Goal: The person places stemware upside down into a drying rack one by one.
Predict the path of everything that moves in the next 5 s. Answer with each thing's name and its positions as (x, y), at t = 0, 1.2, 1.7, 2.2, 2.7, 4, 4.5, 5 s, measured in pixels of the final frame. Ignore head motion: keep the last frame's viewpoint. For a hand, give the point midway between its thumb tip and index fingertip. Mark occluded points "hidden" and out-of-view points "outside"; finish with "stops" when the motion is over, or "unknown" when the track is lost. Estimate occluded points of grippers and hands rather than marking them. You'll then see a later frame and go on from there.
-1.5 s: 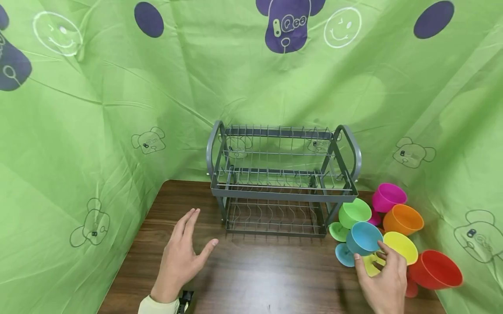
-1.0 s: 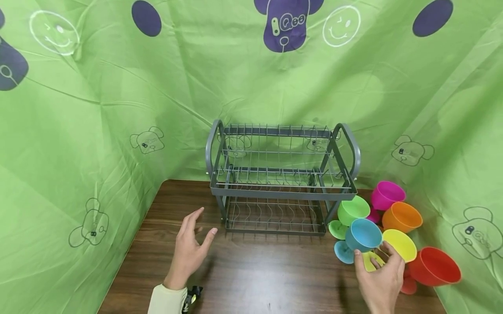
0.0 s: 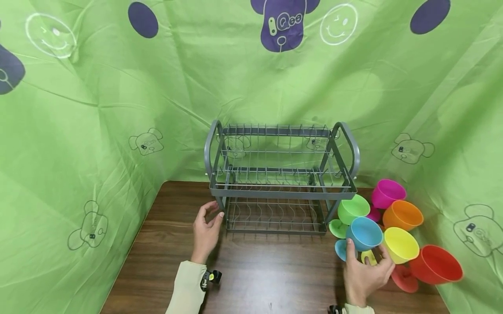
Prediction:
blue plastic goblet: (361, 236) (363, 238) (365, 241) (359, 238) (348, 241) (299, 252) (292, 261) (288, 264)
left hand: (218, 209) (219, 209) (220, 209) (219, 209) (219, 210) (259, 250) (277, 262) (278, 267)
right hand: (366, 242) (368, 242) (371, 245) (367, 243) (357, 248) (302, 257) (290, 266) (283, 269)

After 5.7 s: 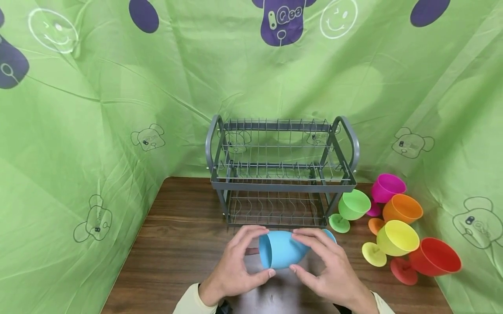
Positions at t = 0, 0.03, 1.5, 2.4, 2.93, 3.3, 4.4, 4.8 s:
blue plastic goblet: (287, 249) (287, 249) (294, 241) (294, 234) (296, 220) (292, 206) (247, 136) (240, 128)
left hand: (270, 253) (270, 253) (265, 247) (259, 241) (237, 225) (220, 213) (219, 199) (219, 200)
right hand: (291, 254) (292, 254) (303, 244) (306, 237) (310, 222) (306, 206) (248, 130) (239, 121)

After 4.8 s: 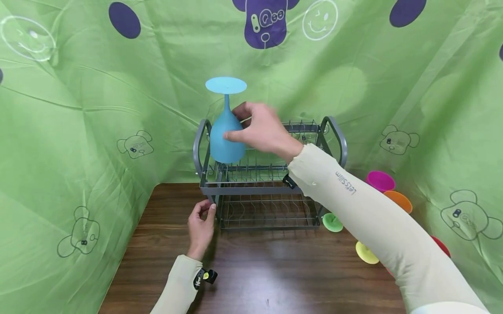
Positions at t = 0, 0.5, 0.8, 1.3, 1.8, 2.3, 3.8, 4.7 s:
blue plastic goblet: (227, 131) (221, 138) (223, 142) stops
right hand: (225, 125) (219, 133) (220, 137) (223, 139) (226, 134) (265, 144) (406, 228) (408, 241)

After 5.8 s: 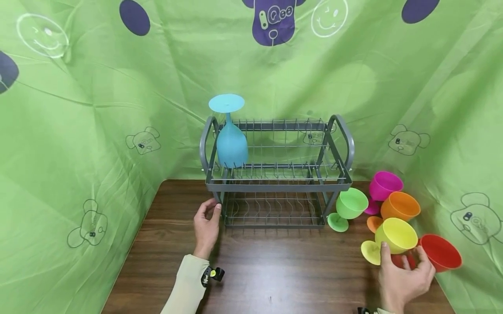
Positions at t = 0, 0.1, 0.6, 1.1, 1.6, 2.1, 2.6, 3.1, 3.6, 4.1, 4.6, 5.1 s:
yellow plastic goblet: (392, 237) (392, 237) (392, 237) (391, 239) (385, 236) (341, 236) (302, 253) (290, 257) (286, 262) (283, 253) (284, 238) (286, 242)
left hand: (215, 203) (215, 204) (216, 203) (216, 203) (215, 203) (215, 207) (255, 234) (275, 258) (280, 264) (273, 259) (263, 249) (264, 254)
right hand: (403, 245) (402, 244) (398, 240) (400, 242) (393, 243) (351, 242) (306, 258) (286, 263) (282, 265) (282, 260) (302, 245) (301, 241)

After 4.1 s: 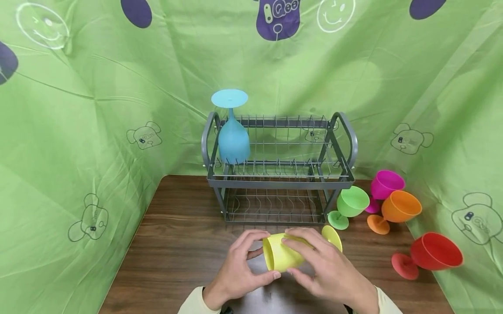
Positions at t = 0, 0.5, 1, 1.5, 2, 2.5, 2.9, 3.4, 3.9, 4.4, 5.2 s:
yellow plastic goblet: (284, 251) (286, 236) (288, 239) (292, 243) (299, 228) (304, 207) (304, 178) (297, 145) (284, 127) (276, 134) (277, 135)
left hand: (274, 256) (264, 247) (265, 251) (267, 251) (254, 238) (240, 226) (224, 214) (218, 204) stops
right hand: (284, 258) (304, 243) (303, 239) (302, 242) (309, 226) (315, 204) (314, 172) (306, 135) (287, 118) (276, 127) (285, 124)

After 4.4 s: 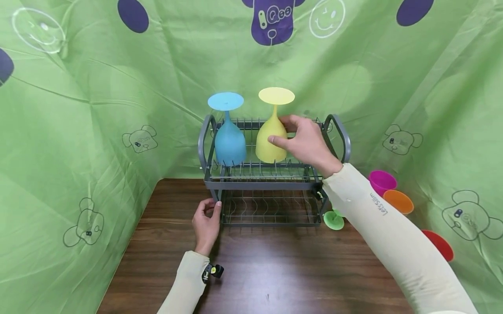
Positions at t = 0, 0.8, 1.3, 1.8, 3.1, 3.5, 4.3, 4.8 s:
right hand: (272, 129) (280, 126) (308, 136) (346, 166) (422, 236) (439, 246) (446, 256) (434, 254)

